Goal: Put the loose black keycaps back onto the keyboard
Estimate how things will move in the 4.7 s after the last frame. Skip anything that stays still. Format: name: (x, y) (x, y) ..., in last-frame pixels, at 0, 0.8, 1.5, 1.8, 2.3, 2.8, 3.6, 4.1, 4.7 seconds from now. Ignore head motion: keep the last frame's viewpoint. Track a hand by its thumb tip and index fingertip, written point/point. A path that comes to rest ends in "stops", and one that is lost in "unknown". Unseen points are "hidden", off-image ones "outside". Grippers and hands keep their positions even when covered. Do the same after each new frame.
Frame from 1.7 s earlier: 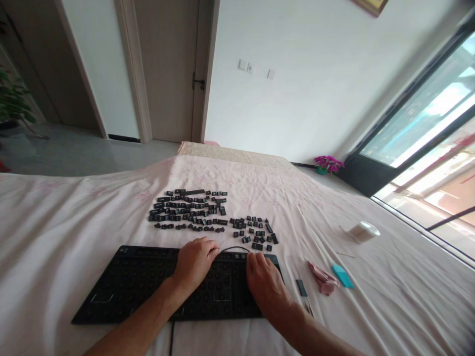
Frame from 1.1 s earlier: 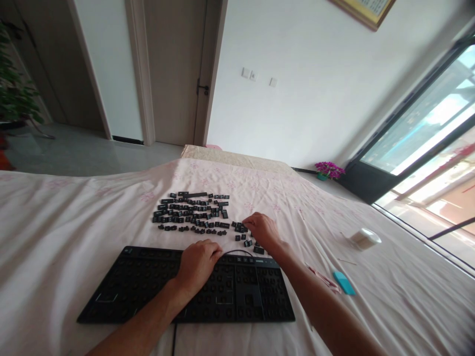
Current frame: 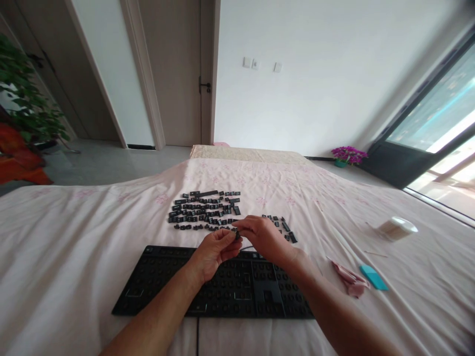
small black keycap: (237, 233) (239, 233) (242, 238) (256, 242) (256, 263) stops
left hand: (237, 232)/(234, 236) (236, 234)/(237, 231) (240, 235)/(241, 236) (245, 242)/(246, 240) (232, 251)/(229, 253) stops
right hand: (241, 230)/(230, 229) (243, 234)/(235, 227) (245, 239)/(239, 240) (260, 243)/(254, 240) (259, 267)/(253, 262) (259, 267)/(253, 266) (259, 267)/(253, 265) (269, 283)/(252, 263) (257, 218)/(252, 219)

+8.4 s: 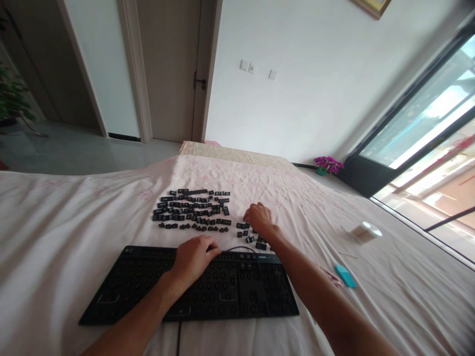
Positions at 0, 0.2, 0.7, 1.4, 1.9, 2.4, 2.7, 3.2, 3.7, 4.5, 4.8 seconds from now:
small black keycap: hidden (245, 216) (243, 214) (253, 235) (257, 264) stops
right hand: (247, 218)/(247, 218) (246, 218)/(246, 219) (247, 216)/(245, 218) (256, 234)/(251, 232) (262, 269)/(255, 263) (258, 273)/(254, 267) (258, 269)/(256, 267) (261, 270)/(255, 266) (261, 271)/(254, 264) (271, 283)/(253, 264) (263, 234)/(251, 231)

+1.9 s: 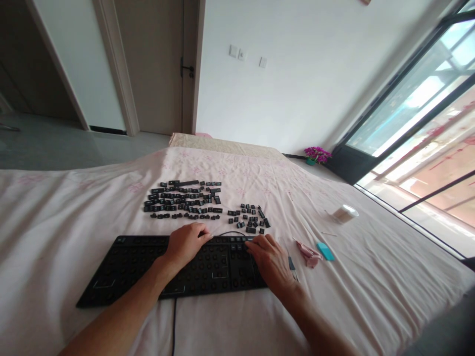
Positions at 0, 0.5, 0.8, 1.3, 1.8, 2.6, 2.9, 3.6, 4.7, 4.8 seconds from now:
small black keycap: (230, 213) (230, 213) (230, 213) (230, 213) (230, 213) (230, 213) (230, 213) (229, 211) (233, 252) (233, 253)
right hand: (250, 249)/(244, 244) (247, 252)/(244, 248) (247, 249)/(245, 247) (250, 250)/(245, 247) (250, 250)/(244, 245) (258, 260)/(242, 245) (251, 218)/(240, 215) (230, 210)/(230, 213) (239, 258)/(231, 248) (240, 259)/(231, 247)

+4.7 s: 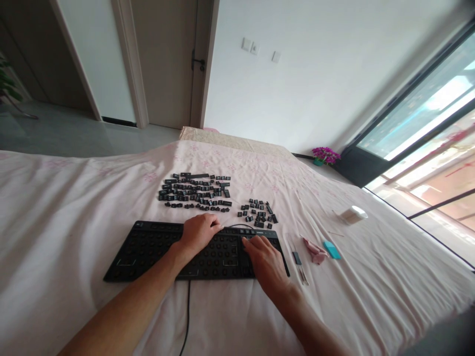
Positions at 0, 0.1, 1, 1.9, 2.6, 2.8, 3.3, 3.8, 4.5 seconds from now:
small black keycap: (243, 208) (243, 208) (243, 208) hidden (238, 203) (239, 202) (251, 245) stops
right hand: (249, 250)/(241, 240) (250, 251)/(241, 239) (256, 263)/(240, 243) (243, 204)/(242, 204) (240, 203)/(239, 206) (240, 204)/(239, 204) (254, 246)/(250, 243) (256, 252)/(249, 244) (257, 253)/(249, 246)

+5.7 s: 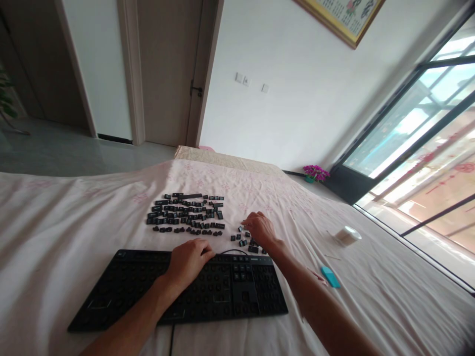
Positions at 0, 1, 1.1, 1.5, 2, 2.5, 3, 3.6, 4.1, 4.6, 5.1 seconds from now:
small black keycap: (242, 224) (245, 245) (251, 262) (250, 274) stops
left hand: (212, 253)/(210, 256) (212, 253)/(209, 256) (212, 253)/(209, 256) (211, 253)/(209, 255) (217, 255)/(220, 251) (238, 281)/(251, 273) (237, 282)/(249, 274) (237, 282)/(248, 275) (201, 244)/(211, 243) (205, 248)/(206, 253) (206, 248)/(207, 253)
right hand: (247, 225)/(243, 224) (248, 246)/(244, 244) (254, 264)/(249, 263) (257, 277)/(250, 275) (253, 275)/(247, 275) (254, 276)/(249, 277) (255, 277)/(248, 271) (255, 279)/(249, 282) (263, 295)/(248, 276) (259, 245)/(251, 241) (242, 234)/(240, 234)

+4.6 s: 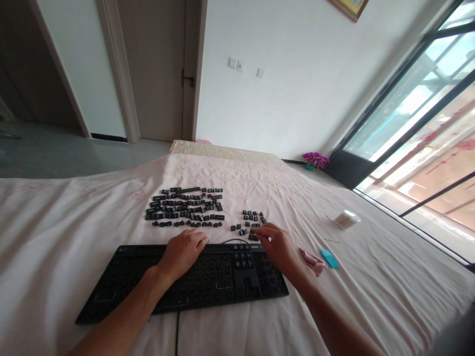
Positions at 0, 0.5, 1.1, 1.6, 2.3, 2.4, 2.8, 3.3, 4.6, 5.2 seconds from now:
small black keycap: (238, 226) (238, 226) (224, 234) (237, 244) (248, 279) (246, 281) (245, 280) (246, 280) hidden hidden
small black keycap: (233, 227) (233, 227) (233, 227) (233, 227) (233, 227) (233, 227) (233, 227) (233, 227) (240, 288) (240, 290)
left hand: (205, 239)/(207, 245) (206, 239)/(208, 244) (224, 229)/(224, 228) (234, 241)/(237, 242) (212, 250)/(214, 244) (210, 252)/(212, 246) stops
right hand: (258, 233)/(250, 230) (241, 224)/(239, 224) (227, 233)/(221, 228) (240, 249)/(236, 247) (251, 283)/(246, 280) (249, 286)/(245, 282) (252, 287)/(247, 287) (259, 281)/(244, 277) (243, 292)/(238, 288) (246, 296)/(244, 304)

